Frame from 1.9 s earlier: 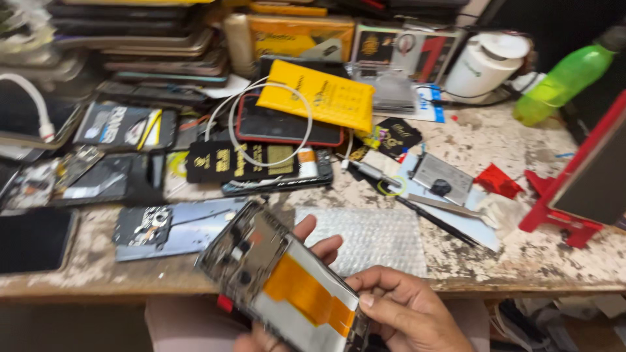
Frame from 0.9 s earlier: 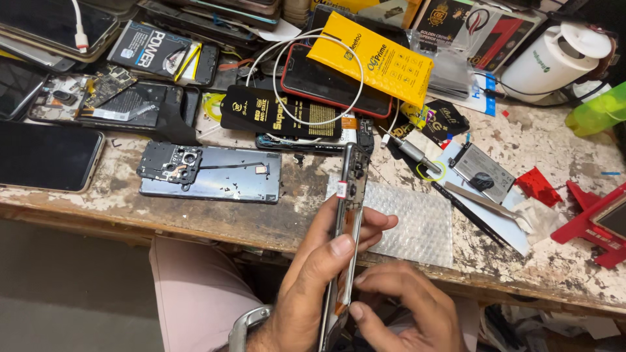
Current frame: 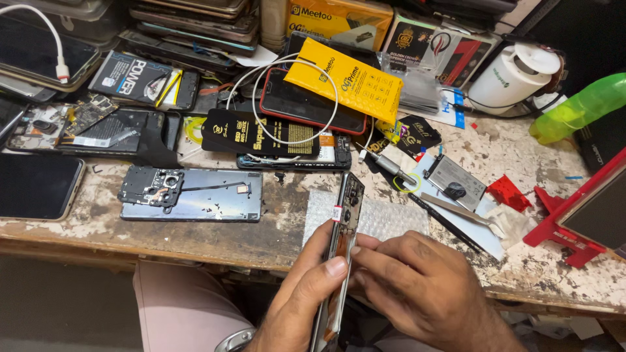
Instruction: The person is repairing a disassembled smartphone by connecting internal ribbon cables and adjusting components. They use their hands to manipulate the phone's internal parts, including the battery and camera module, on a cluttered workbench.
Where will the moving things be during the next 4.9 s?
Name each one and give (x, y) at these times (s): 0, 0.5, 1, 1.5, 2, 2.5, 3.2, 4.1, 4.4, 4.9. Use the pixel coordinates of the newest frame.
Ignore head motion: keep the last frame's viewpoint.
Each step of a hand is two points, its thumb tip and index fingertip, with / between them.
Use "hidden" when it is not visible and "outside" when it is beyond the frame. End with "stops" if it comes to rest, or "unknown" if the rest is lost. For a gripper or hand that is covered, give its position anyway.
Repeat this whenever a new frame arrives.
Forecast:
opened smartphone with orange ribbon cable: (338, 262) (341, 267) (338, 268) (339, 265) (343, 268) (357, 277) (359, 281) (373, 282) (378, 284) (372, 286)
left hand: (332, 262)/(363, 236) (329, 267)/(354, 238) (301, 258)/(347, 237) (294, 241)/(372, 248) (302, 252)/(381, 246) (324, 276)/(367, 265) (337, 281)/(371, 262) (371, 288)/(389, 256) (379, 299)/(383, 249) (375, 297)/(387, 259)
right hand: (362, 283)/(358, 250) (373, 282)/(369, 251) (388, 283)/(388, 253) (399, 290)/(404, 254) (414, 262)/(420, 196) (400, 277)/(393, 196) (398, 274)/(392, 215) (391, 280)/(396, 209) (388, 279)/(393, 206) (389, 283)/(398, 213)

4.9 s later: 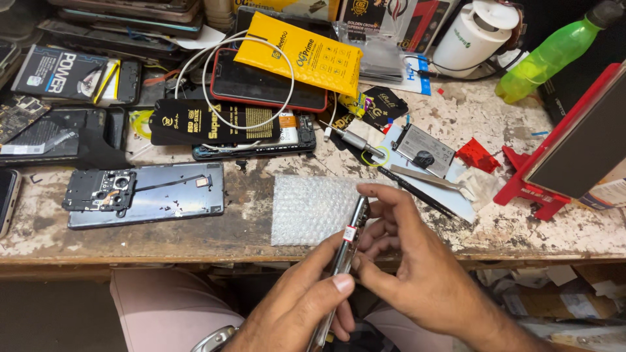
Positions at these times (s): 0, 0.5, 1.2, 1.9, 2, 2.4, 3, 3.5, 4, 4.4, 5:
opened smartphone with orange ribbon cable: (340, 269) (335, 266) (337, 274) (337, 276) (336, 275) (336, 277) (337, 272) (329, 271) (324, 263) (313, 262) (271, 263)
left hand: (342, 281)/(356, 239) (329, 273)/(348, 243) (338, 272)/(358, 243) (342, 267)/(366, 266) (342, 262)/(361, 243) (340, 255)/(364, 239) (338, 254)/(360, 234) (328, 243)/(366, 243) (319, 246)/(358, 229) (308, 254)/(341, 242) (242, 277)/(283, 234)
right hand: (358, 264)/(362, 191) (364, 282)/(354, 257) (384, 287)/(357, 274) (378, 298)/(353, 291) (379, 298)/(354, 296) (367, 322)/(343, 312) (374, 341)/(334, 329) (366, 337)/(334, 333) (337, 343)/(330, 323) (344, 318)/(321, 326) (313, 289)/(293, 272)

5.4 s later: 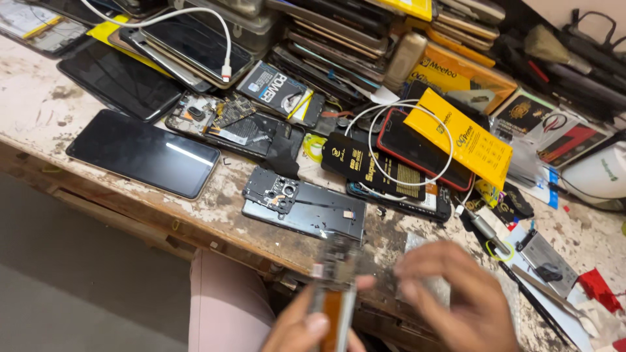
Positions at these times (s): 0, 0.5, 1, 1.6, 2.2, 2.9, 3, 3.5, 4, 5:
opened smartphone with orange ribbon cable: (333, 305) (267, 271) (277, 270) (277, 267) (285, 264) stops
thin black flex strip: (321, 205) (321, 205) (321, 205) (321, 205) (321, 205) hidden hidden hidden (333, 210) (355, 196)
left hand: (319, 316)/(343, 261) (245, 269)/(279, 228) (261, 264)/(289, 228) (261, 264)/(286, 225) (271, 259)/(297, 223) (275, 257)/(300, 221) (275, 256)/(300, 222) (276, 260)/(296, 222) (277, 258)/(296, 222) (275, 251)/(295, 224)
right hand: (404, 285)/(400, 272) (305, 212)/(312, 198) (306, 205)/(308, 195) (303, 206)/(306, 199) (352, 218)/(352, 209) (352, 216)/(349, 205) (354, 217)/(350, 205) (350, 218)/(343, 206) (350, 217)/(354, 212) (363, 201)/(364, 193)

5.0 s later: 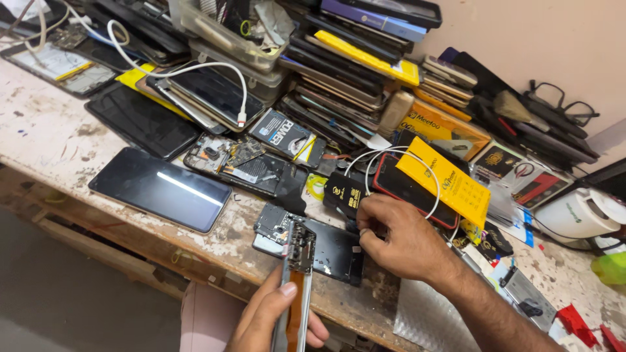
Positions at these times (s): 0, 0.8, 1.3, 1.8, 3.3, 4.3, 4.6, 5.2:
opened smartphone with orange ribbon cable: (295, 291) (374, 316) (435, 348) (436, 349) (394, 296) (380, 306) (407, 320) (429, 335)
thin black flex strip: (360, 231) (460, 292) (478, 338) outside (421, 272) (413, 269) (427, 287) (442, 304)
left hand: (287, 281)/(301, 256) (365, 296)/(400, 295) outside/(448, 343) (417, 339)/(446, 349) (379, 271)/(424, 292) (357, 297)/(405, 300) (397, 325)/(422, 313) (431, 351)/(436, 326)
right hand: (368, 236)/(368, 229) (467, 308)/(471, 306) outside outside (423, 289)/(416, 283) (427, 284)/(419, 266) (442, 297)/(432, 285) (455, 315)/(447, 301)

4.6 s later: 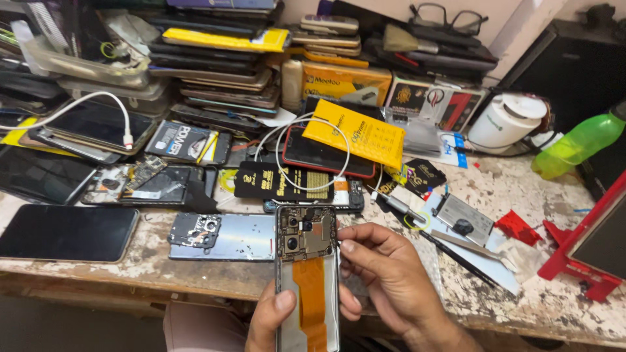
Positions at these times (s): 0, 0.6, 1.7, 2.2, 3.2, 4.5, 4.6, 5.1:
opened smartphone with orange ribbon cable: (307, 282) (343, 286) (347, 291) (347, 289) (348, 289) (337, 284) (335, 279) (342, 274)
thin black flex strip: (338, 241) (366, 250) hidden hidden hidden (405, 285) (403, 286) (386, 275)
left hand: (282, 293)/(334, 268) (334, 303)/(359, 273) (357, 326)/(337, 256) (360, 317)/(339, 254) (359, 320)/(339, 260) (347, 307)/(332, 252) (350, 306)/(329, 246) (370, 300)/(331, 243)
right hand: (350, 246)/(343, 237) (376, 257)/(369, 246) (374, 307)/(363, 278) (376, 316)/(361, 279) (380, 316)/(366, 280) (408, 293)/(405, 276) (409, 298)/(407, 278) (402, 291)/(395, 266)

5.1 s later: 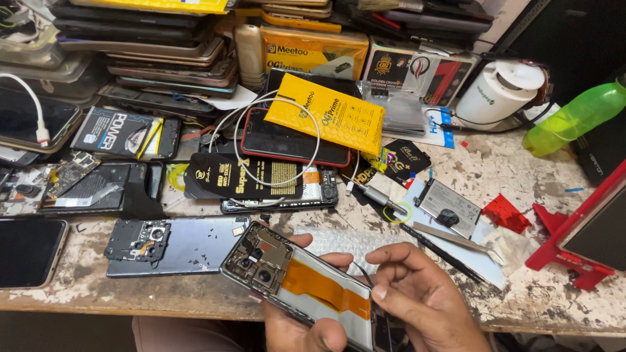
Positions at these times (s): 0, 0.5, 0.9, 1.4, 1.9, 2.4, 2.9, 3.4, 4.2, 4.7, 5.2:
opened smartphone with orange ribbon cable: (308, 286) (300, 285) (323, 286) (346, 306) (351, 295) (350, 303) stops
thin black flex strip: (363, 274) (360, 265) (380, 253) (386, 256) (395, 252) (381, 241) (359, 256) (373, 247) (361, 241) (369, 242) (382, 257)
left hand: (335, 328)/(299, 244) (344, 337)/(302, 236) (326, 313)/(216, 206) (300, 309)/(308, 288) (284, 314)/(306, 286) (290, 317)/(308, 291) (291, 315)/(310, 288) (292, 312)/(310, 289) (292, 313)/(309, 289) (293, 309)/(310, 287) (290, 311)/(311, 283)
right hand: (379, 293)/(373, 263) (371, 280)/(364, 250) (388, 261)/(377, 239) (401, 272)/(389, 250) (405, 268)/(397, 243) (395, 251)/(390, 240) (382, 263)/(376, 256) (398, 252)/(386, 243) (393, 258)/(377, 242) (398, 261)/(385, 257) (412, 286)/(388, 277)

